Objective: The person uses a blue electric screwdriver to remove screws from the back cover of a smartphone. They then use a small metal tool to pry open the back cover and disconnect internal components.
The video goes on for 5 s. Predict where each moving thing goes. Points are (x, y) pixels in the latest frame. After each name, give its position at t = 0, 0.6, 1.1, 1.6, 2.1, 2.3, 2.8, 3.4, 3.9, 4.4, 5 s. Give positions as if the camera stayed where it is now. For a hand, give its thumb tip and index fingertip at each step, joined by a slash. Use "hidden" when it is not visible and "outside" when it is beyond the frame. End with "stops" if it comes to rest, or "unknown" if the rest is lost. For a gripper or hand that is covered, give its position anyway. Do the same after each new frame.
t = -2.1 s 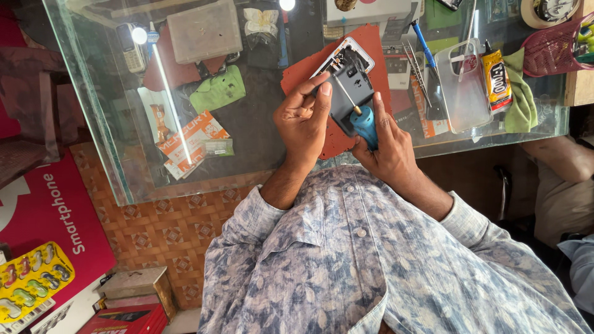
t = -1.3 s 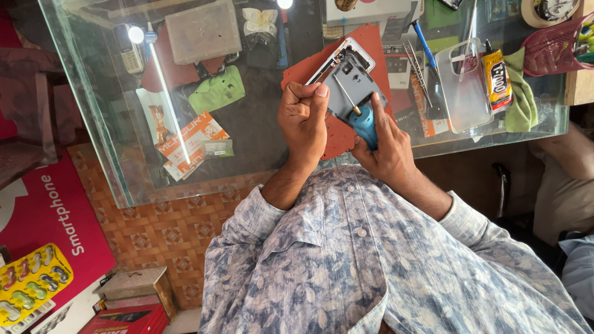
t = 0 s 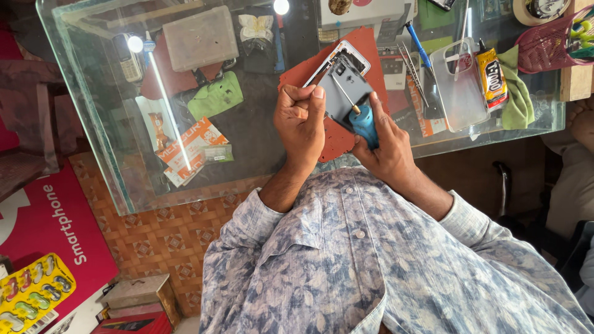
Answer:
blue electric screwdriver: (363, 122) (364, 122) (368, 119) (361, 121) (368, 111) (367, 111) (356, 120) (349, 113) (351, 108) (358, 111) (350, 119)
gray-blue smartphone back cover: (346, 94) (346, 94) (340, 111) (345, 105) (343, 109) (341, 117) (358, 88) (361, 66) (359, 56) (373, 53) (349, 76)
left hand: (319, 93)/(313, 97) (320, 93)/(312, 96) (335, 88)/(334, 62) (337, 85)/(341, 70) (333, 79)/(333, 67) (326, 84)/(337, 83) (325, 88)/(334, 72) (324, 75)/(334, 52) (308, 62)/(328, 49) (321, 81)/(328, 61) (322, 90)/(319, 75)
right hand: (362, 137)/(377, 93) (367, 139)/(380, 95) (364, 134)/(385, 88) (361, 138)/(379, 90) (365, 127)/(380, 84) (362, 125)/(376, 81) (352, 135)/(366, 95) (343, 131)/(359, 95) (347, 126)/(356, 89) (356, 126)/(368, 81) (356, 136)/(352, 104)

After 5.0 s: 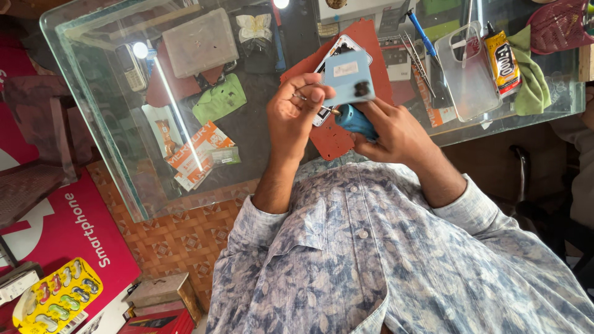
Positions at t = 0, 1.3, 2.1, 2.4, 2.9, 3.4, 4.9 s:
blue electric screwdriver: (352, 120) (380, 108) (353, 131) (353, 131) (353, 127) (352, 127) (350, 135)
gray-blue smartphone back cover: (348, 77) (321, 75) (359, 80) (373, 79) (376, 77) (377, 76) (358, 90)
left hand: (321, 92)/(318, 77) (279, 94)/(278, 83) (318, 99)/(320, 83) (321, 99)/(322, 84) (319, 96)/(320, 83) (317, 96)/(318, 83) (312, 87)/(316, 81)
right hand: (358, 137)/(353, 105) (381, 124)/(380, 93) (355, 143)/(358, 106) (353, 145)/(359, 108) (350, 143)/(358, 104) (350, 143)/(357, 105) (356, 145)/(339, 127)

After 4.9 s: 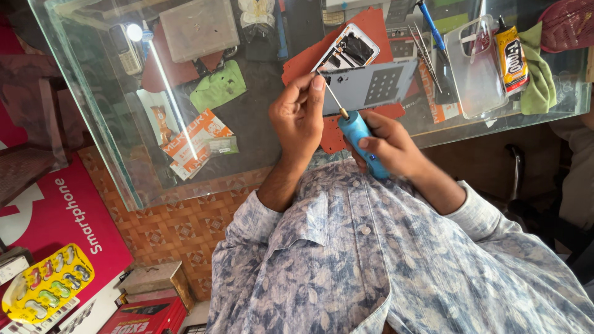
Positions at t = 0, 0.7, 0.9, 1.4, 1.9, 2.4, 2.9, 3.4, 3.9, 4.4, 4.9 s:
blue electric screwdriver: (355, 132) (350, 134) (350, 135) (357, 135) (357, 135) (358, 134) (362, 138) (359, 138) (356, 136) (358, 136) (370, 127)
gray-blue smartphone back cover: (366, 87) (359, 89) (359, 90) (358, 94) (370, 91) (374, 82) (390, 86) (385, 84) (381, 81) (383, 82) (371, 78)
left hand: (319, 82)/(324, 76) (314, 76)/(317, 69) (312, 77)/(316, 71) (317, 85)/(320, 86) (323, 94)/(325, 94) (324, 97)/(327, 96) (324, 93)/(327, 86) (323, 91)/(326, 87) (321, 95)/(325, 91) (324, 96)/(329, 96) (317, 98)/(320, 95)
right hand: (361, 142)/(345, 123) (370, 174)/(339, 123) (373, 175)/(341, 123) (363, 139)/(347, 137) (358, 144)/(352, 133) (354, 146)/(359, 125) (371, 141)/(351, 144) (370, 151)/(348, 138) (359, 151)/(356, 138) (360, 149)/(360, 143) (368, 142)/(360, 132)

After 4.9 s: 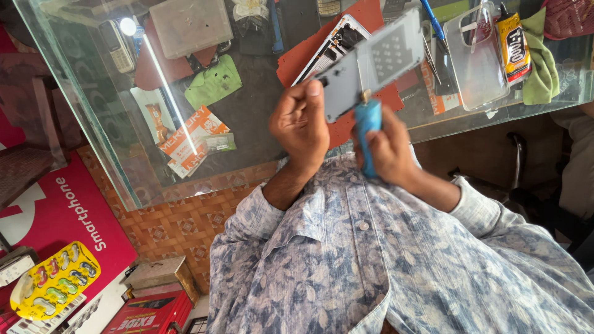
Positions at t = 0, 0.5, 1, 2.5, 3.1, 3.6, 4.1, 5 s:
blue electric screwdriver: (368, 119) (354, 128) (354, 127) (351, 122) (341, 118) (345, 124) stops
gray-blue smartphone back cover: (368, 67) (372, 73) (378, 73) (359, 62) (365, 64) (371, 74) (374, 47) (365, 68)
left hand: (313, 88)/(316, 86) (314, 91)/(317, 87) (316, 91)/(320, 80) (308, 73)/(308, 68) (304, 73)/(306, 73) (310, 79)/(312, 73) (303, 74)/(311, 74) (312, 87)/(312, 81)
right hand: (366, 134)/(358, 124) (356, 145)/(357, 116) (357, 146)/(357, 115) (361, 130)/(343, 118) (345, 130)/(334, 115) (347, 137)/(336, 117) (350, 133)/(338, 120) (347, 137)/(347, 107)

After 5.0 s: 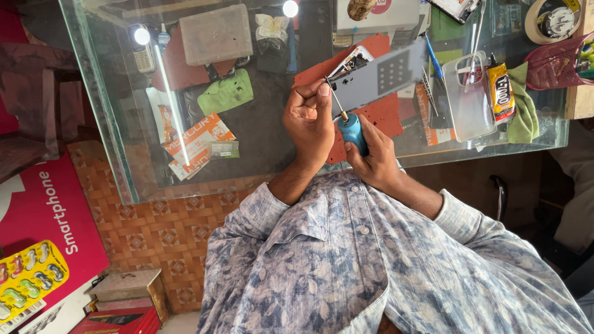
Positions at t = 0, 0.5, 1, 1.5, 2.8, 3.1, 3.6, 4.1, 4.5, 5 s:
blue electric screwdriver: (351, 129) (350, 128) (353, 129) (360, 124) (351, 129) (353, 129) (350, 126) (382, 113) (366, 107) (365, 134)
gray-blue smartphone back cover: (375, 79) (383, 78) (383, 74) (377, 71) (376, 79) (381, 77) (378, 72) (371, 57) (334, 64) (276, 78)
left hand: (325, 91)/(325, 86) (326, 91)/(328, 88) (329, 91)/(329, 87) (328, 93)/(326, 88) (329, 94)/(327, 94) (331, 92)/(329, 92) (323, 86)/(321, 88) (328, 94)/(311, 70) (349, 109)/(344, 91) (325, 96)/(327, 94)
right hand: (350, 142)/(353, 114) (349, 141)/(349, 115) (355, 139)/(344, 123) (363, 131)/(353, 120) (352, 143)/(356, 115) (351, 142)/(357, 114) (350, 140)/(352, 114) (384, 124)/(376, 97) (371, 120)/(364, 88) (361, 147)/(369, 114)

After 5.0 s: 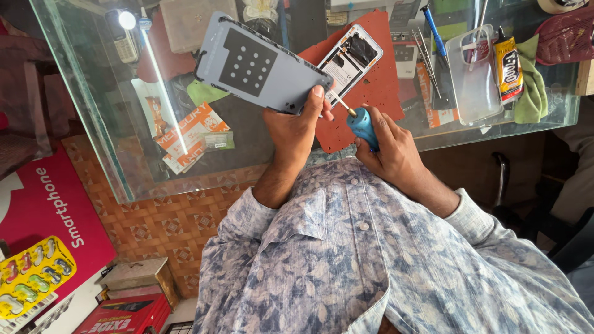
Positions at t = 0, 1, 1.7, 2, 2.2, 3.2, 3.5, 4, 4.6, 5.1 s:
blue electric screwdriver: (363, 124) (373, 116) (356, 127) (357, 129) (356, 132) stops
gray-blue smartphone back cover: (264, 69) (290, 40) (331, 35) (331, 37) (332, 39) (332, 38) (333, 39) stops
left hand: (318, 87)/(320, 84) (313, 90)/(304, 82) (300, 76)/(322, 76) (304, 79)/(323, 81) (305, 79)/(323, 84) (305, 80)/(324, 81) (307, 80)/(325, 89) (307, 81)/(320, 96) (307, 82)/(325, 89) (308, 82)/(325, 92)
right hand: (359, 139)/(367, 103) (370, 130)/(377, 97) (355, 143)/(358, 110) (356, 144)/(362, 112) (356, 146)/(360, 115) stops

